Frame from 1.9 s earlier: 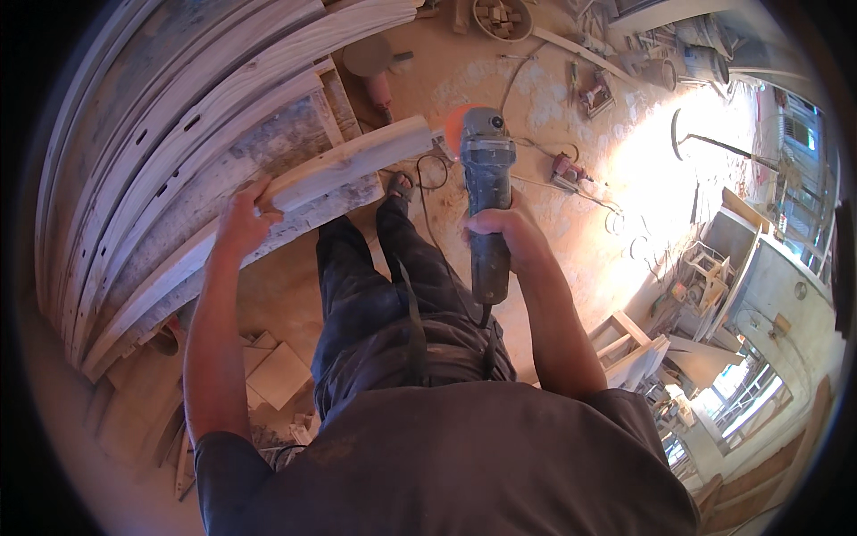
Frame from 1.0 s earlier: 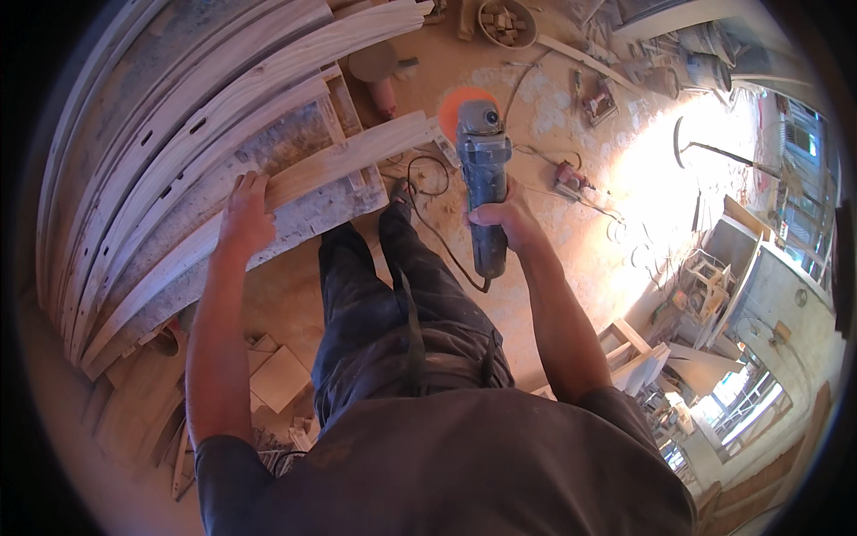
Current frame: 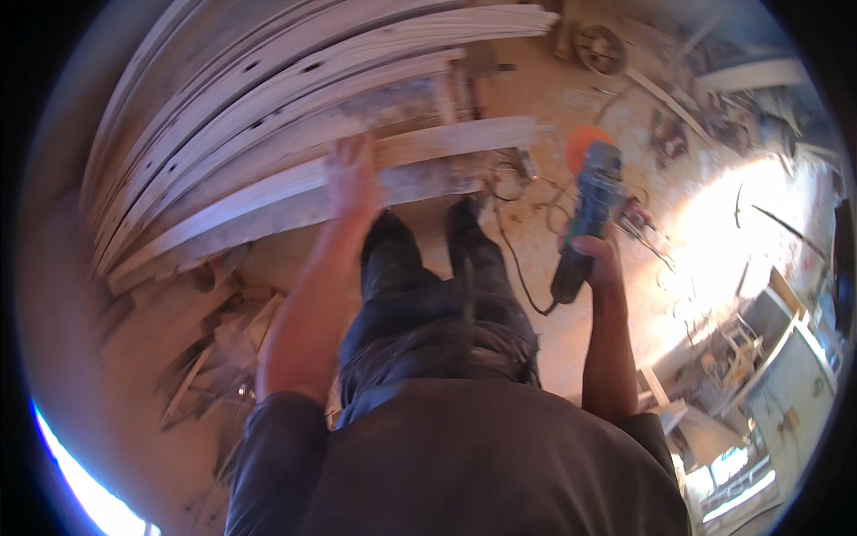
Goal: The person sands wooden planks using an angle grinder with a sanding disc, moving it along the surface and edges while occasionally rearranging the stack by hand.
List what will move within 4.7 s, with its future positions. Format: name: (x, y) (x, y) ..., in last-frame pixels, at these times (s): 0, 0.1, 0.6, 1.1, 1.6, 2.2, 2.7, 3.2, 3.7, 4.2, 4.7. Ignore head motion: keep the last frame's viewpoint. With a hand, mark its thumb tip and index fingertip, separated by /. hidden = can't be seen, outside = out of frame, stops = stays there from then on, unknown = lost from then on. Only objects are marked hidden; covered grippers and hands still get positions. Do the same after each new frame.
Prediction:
angle grinder with orange sanding disc: (592, 212) (572, 218) (287, 231) (269, 240) (408, 210) (509, 192) (532, 193) (436, 191) (237, 239) (199, 257) (308, 227)
left hand: (375, 169)/(370, 139) (414, 187)/(394, 158) (298, 237)/(308, 227) (278, 236)/(285, 235) (432, 218)/(430, 215) (538, 214)/(531, 208) (553, 218)/(543, 209) (461, 208)/(456, 201) (250, 243)/(258, 238) (209, 256)/(218, 250) (328, 240)/(333, 232)
right hand: (580, 244)/(573, 218) (557, 254)/(551, 227) (299, 278)/(296, 250) (280, 281)/(284, 252) (408, 267)/(415, 236) (498, 247)/(497, 227) (515, 245)/(512, 228) (427, 248)/(429, 231) (246, 280)/(245, 265) (211, 288)/(213, 270) (313, 276)/(320, 253)

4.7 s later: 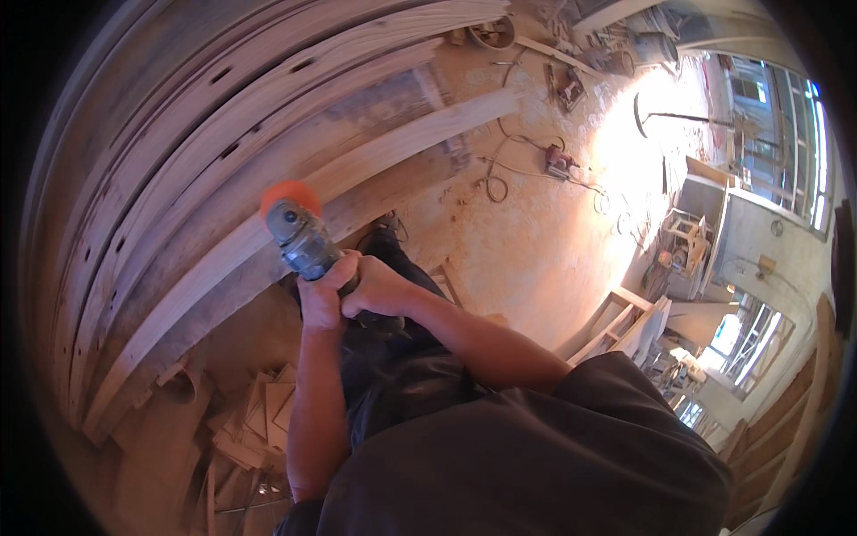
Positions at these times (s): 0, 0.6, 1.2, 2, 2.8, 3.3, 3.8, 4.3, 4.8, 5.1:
angle grinder with orange sanding disc: (316, 257) (552, 160) (477, 181) (239, 318) (331, 254) (201, 344) (133, 422) (180, 370) (290, 310) (291, 302)
long wooden plank with tenon ends: (315, 190) (276, 220) (246, 236) stops
left hand: (349, 260)/(347, 253) (317, 212)/(297, 182) (429, 202)/(406, 186) (263, 327)/(263, 320) (359, 295)/(353, 276) (221, 356)/(221, 344) (135, 412)/(137, 407) (195, 378)/(195, 368) (169, 352)/(143, 335) (145, 353)/(133, 329)
right hand: (344, 309)/(335, 284) (548, 187)/(529, 183) (470, 219)/(454, 204) (267, 368)/(258, 350) (330, 315)/(326, 296) (217, 394)/(215, 381) (148, 439)/(144, 421) (204, 409)/(201, 394) (285, 343)/(284, 334) (287, 336)/(288, 324)

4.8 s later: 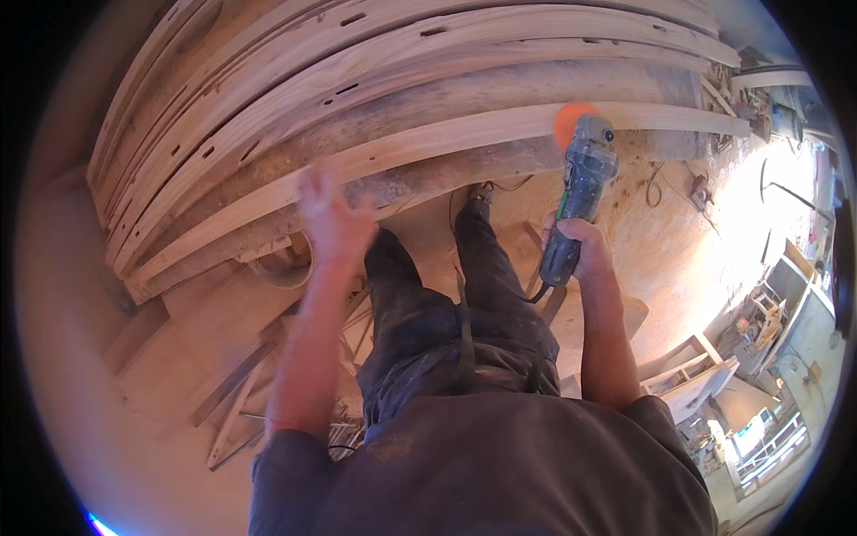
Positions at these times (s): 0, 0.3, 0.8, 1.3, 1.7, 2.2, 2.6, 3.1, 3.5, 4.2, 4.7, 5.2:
angle grinder with orange sanding disc: (580, 196) (586, 188) (497, 185) (558, 182) (300, 239) (323, 242) (438, 200) (222, 270) (186, 287) (187, 289) (225, 277) (328, 241)
long wooden plank with tenon ends: (435, 138) (436, 138) (470, 120) stops
left hand: (369, 195)/(343, 160) (307, 194)/(307, 158) (498, 216)/(489, 205) (574, 211)/(558, 208) (326, 244)/(333, 235) (347, 250)/(350, 242) (465, 227)/(457, 224) (233, 269)/(243, 265) (189, 283)/(195, 279) (193, 288)/(198, 284) (239, 281)/(242, 277) (358, 258)/(356, 246)
right hand: (560, 225)/(548, 220) (571, 218)/(562, 211) (497, 243)/(493, 226) (541, 234)/(533, 220) (322, 287)/(314, 272) (345, 287)/(341, 273) (438, 262)/(432, 241) (239, 302)/(236, 297) (201, 311)/(199, 306) (202, 315)/(201, 307) (240, 314)/(238, 300) (341, 293)/(340, 277)

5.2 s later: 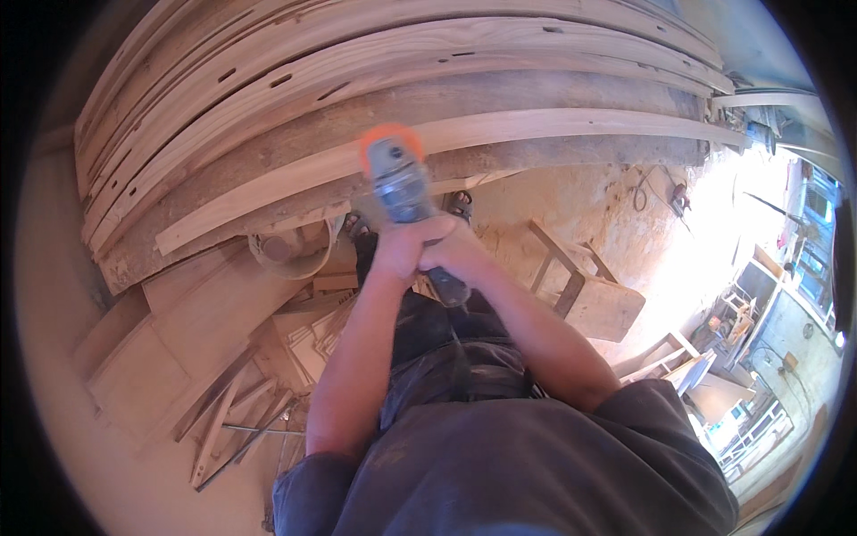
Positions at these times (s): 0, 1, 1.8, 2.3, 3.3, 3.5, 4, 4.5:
angle grinder with orange sanding disc: (408, 204) (275, 227) (310, 224) (571, 169) (638, 195) (622, 185) (383, 178) (176, 249)
long wooden plank with tenon ends: (509, 125) (509, 125) (509, 125) (509, 125) (510, 111) (488, 118) (459, 103) (459, 103)
left hand: (447, 222)/(440, 212) (299, 231)/(305, 227) (339, 233)/(334, 218) (566, 188)/(547, 172) (418, 133)/(420, 114) (377, 146)/(378, 121) (412, 194)/(412, 187) (179, 241)/(190, 239)
right hand: (420, 261)/(415, 246) (289, 275)/(284, 264) (328, 274)/(325, 255) (568, 215)/(560, 205) (628, 221)/(613, 209) (615, 218)/(599, 204) (395, 236)/(389, 208) (198, 278)/(198, 268)

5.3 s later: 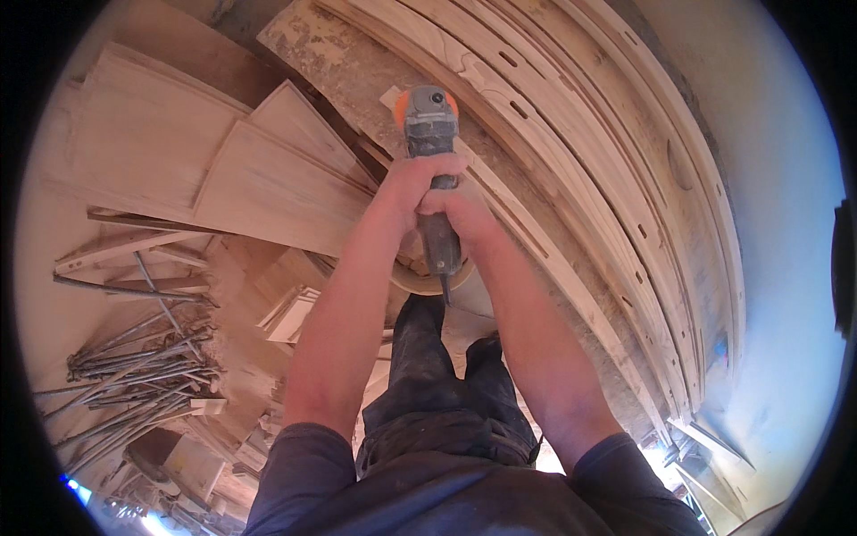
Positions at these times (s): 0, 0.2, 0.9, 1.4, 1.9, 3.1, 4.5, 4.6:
angle grinder with orange sanding disc: (433, 161) (454, 186) (563, 332) (578, 358) (489, 218) (475, 231) (549, 335) (548, 339)
left hand: (461, 161)/(456, 168) (481, 196)/(474, 202) (575, 351)/(567, 346) (587, 377)/(574, 369) (513, 234)/(506, 235) (502, 244)/(492, 243) (559, 348)/(554, 344) (559, 354)/(554, 350)
right hand: (423, 205)/(417, 193) (442, 238)/(438, 222) (542, 372)/(541, 354) (558, 390)/(558, 373) (476, 271)/(472, 256) (459, 281)/(457, 264) (535, 379)/(531, 357) (536, 384)/(532, 362)

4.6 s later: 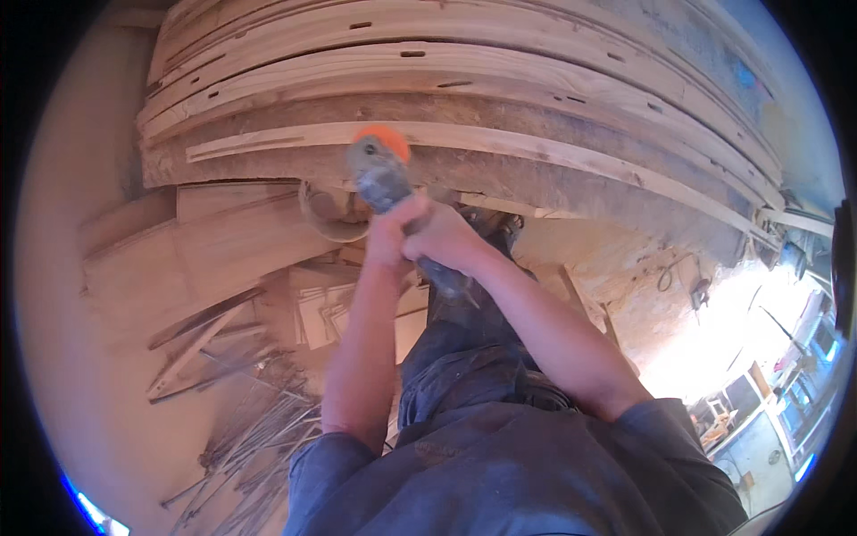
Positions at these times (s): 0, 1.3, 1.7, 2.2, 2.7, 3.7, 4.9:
angle grinder with orange sanding disc: (392, 196) (554, 209) (395, 181) (247, 166) (214, 164) (578, 212) (579, 222)
left hand: (423, 202)/(428, 201) (575, 231)/(562, 226) (421, 186)/(419, 185) (254, 160)/(266, 161) (222, 154)/(233, 157) (603, 235)/(594, 229) (606, 232)/(598, 226)
right hand: (412, 252)/(410, 231) (540, 262)/(538, 244) (395, 234)/(395, 215) (257, 203)/(261, 192) (220, 197)/(224, 189) (575, 268)/(570, 249) (589, 272)/(581, 247)

